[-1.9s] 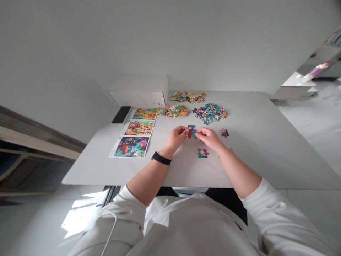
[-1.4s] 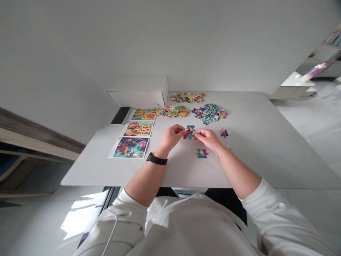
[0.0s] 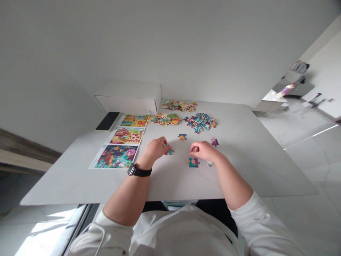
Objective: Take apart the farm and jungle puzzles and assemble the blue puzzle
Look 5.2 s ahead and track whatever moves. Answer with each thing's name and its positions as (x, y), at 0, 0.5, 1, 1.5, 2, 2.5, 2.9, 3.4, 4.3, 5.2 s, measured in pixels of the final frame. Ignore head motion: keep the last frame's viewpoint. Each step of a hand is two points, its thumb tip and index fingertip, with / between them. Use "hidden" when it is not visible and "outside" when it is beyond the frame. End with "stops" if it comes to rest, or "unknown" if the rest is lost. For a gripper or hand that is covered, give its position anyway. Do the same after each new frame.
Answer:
navy puzzle piece with red flower: hidden hidden (187, 119) (187, 112) (188, 134) (183, 139) (182, 139) (165, 131) (169, 145) (169, 145)
left hand: (170, 147)/(167, 146) (168, 131)/(166, 141) (165, 127)/(167, 139) (165, 127)/(167, 138) (174, 132)/(175, 138) (183, 142)/(180, 141) (180, 137)/(177, 140) (164, 129)/(163, 130) (168, 141)/(166, 141) (168, 144)/(167, 142)
right hand: (190, 155)/(192, 154) (198, 126)/(197, 125) (186, 123)/(185, 117) (187, 112)/(187, 112) (190, 134)/(193, 131) (184, 140)/(187, 139) (182, 142)/(184, 140) (184, 141)/(184, 140) (177, 160)/(170, 157) (177, 159)/(171, 156)

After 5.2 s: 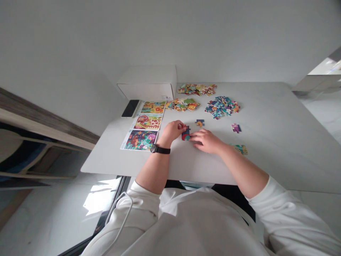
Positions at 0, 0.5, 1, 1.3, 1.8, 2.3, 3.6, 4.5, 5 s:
navy corner puzzle piece: hidden hidden hidden hidden hidden (210, 107) (192, 120) (196, 121) (195, 123)
left hand: (185, 129)/(183, 128) (186, 130)/(185, 127) (185, 131)/(184, 128) (182, 122)/(185, 120) (186, 117)/(184, 128) (183, 115)/(183, 124) (189, 122)/(187, 118) (190, 124)/(191, 122) (191, 125)/(191, 122)
right hand: (194, 145)/(188, 141) (194, 144)/(188, 142) (193, 143)/(188, 142) (193, 139)/(188, 135) (216, 111)/(211, 109) (210, 113)/(208, 109) (205, 126)/(200, 121) (206, 127)/(201, 124) (207, 127)/(201, 124)

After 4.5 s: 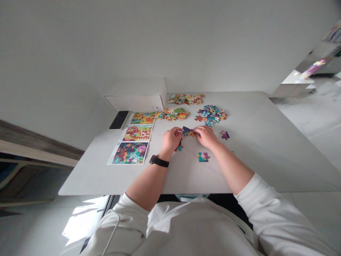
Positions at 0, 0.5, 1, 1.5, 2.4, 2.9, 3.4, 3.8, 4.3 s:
teal puzzle piece with dark leaves: hidden hidden hidden hidden (207, 125) (208, 125) (198, 131) (191, 136) (189, 135)
left hand: (181, 133)/(182, 131) (182, 134)/(182, 131) (187, 140)/(190, 134) (180, 142)/(180, 138) (181, 139)/(182, 134) (181, 137)/(182, 133) (186, 136)/(186, 131) (190, 135)/(185, 136) (188, 131)/(183, 133)
right hand: (197, 135)/(192, 132) (198, 135)/(192, 132) (198, 134)/(194, 131) (201, 132)/(198, 127) (208, 129)/(207, 127) (210, 124)/(208, 123) (200, 127)/(199, 123) (191, 131)/(191, 129) (191, 133)/(191, 131)

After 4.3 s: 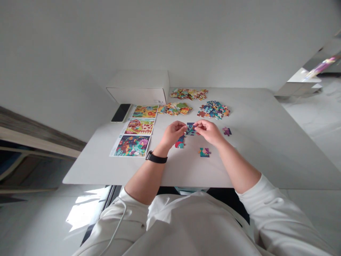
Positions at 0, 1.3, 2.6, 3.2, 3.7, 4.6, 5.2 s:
teal puzzle piece with dark leaves: (191, 130) (191, 155) hidden (189, 156) stops
teal corner puzzle piece: hidden hidden hidden hidden (211, 110) (199, 121) (193, 133)
left hand: (190, 126)/(186, 128) (184, 145)/(186, 134) (207, 160)/(210, 159) (178, 122)/(172, 130) (178, 120)/(172, 129) (184, 122)/(181, 129) (194, 136)/(188, 135)
right hand: (193, 128)/(193, 127) (198, 157)/(194, 151) (227, 159)/(223, 157) (222, 121)/(220, 118) (208, 113)/(209, 110) (199, 127)/(199, 114) (196, 140)/(194, 130)

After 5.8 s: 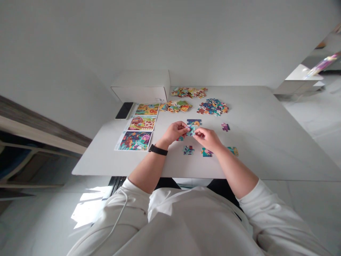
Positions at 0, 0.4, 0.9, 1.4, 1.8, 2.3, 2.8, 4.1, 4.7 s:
teal corner puzzle piece: (191, 131) (179, 130) (179, 149) (180, 148) (180, 147) (180, 145) stops
green and magenta puzzle piece: (207, 152) (207, 152) (207, 152) (207, 152) (207, 152) (207, 152) (207, 152) (207, 152) (206, 145)
left hand: (193, 129)/(186, 129) (181, 128)/(175, 128) (180, 148)/(175, 148) (180, 146)/(175, 148) (179, 144)/(175, 146) (178, 142)/(174, 141) (179, 149)/(182, 142) (177, 148)/(184, 145) (177, 147)/(183, 146)
right hand: (194, 136)/(194, 136) (195, 140)/(192, 140) (192, 155)/(189, 151) (192, 152)/(186, 148) (192, 150)/(185, 146) (192, 148)/(186, 145) (192, 148)/(186, 145) (197, 139)/(192, 137) (204, 149)/(202, 147)

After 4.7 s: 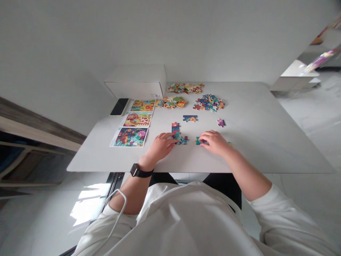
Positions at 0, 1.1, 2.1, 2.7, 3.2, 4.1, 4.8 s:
purple and pink puzzle piece: (221, 123) (221, 123) (219, 115) (216, 109) (222, 114) hidden hidden
left hand: (173, 143)/(179, 142) (199, 143)/(203, 141) (193, 128)/(194, 121) (190, 126)/(192, 119) (191, 127)/(194, 120) (188, 124)/(188, 117) (186, 124)/(188, 117)
right hand: (200, 145)/(198, 143) (222, 138)/(219, 135) (218, 118)/(214, 116) (215, 112)/(212, 110) (220, 117)/(218, 115) (203, 104)/(202, 99) (203, 103)/(203, 100)

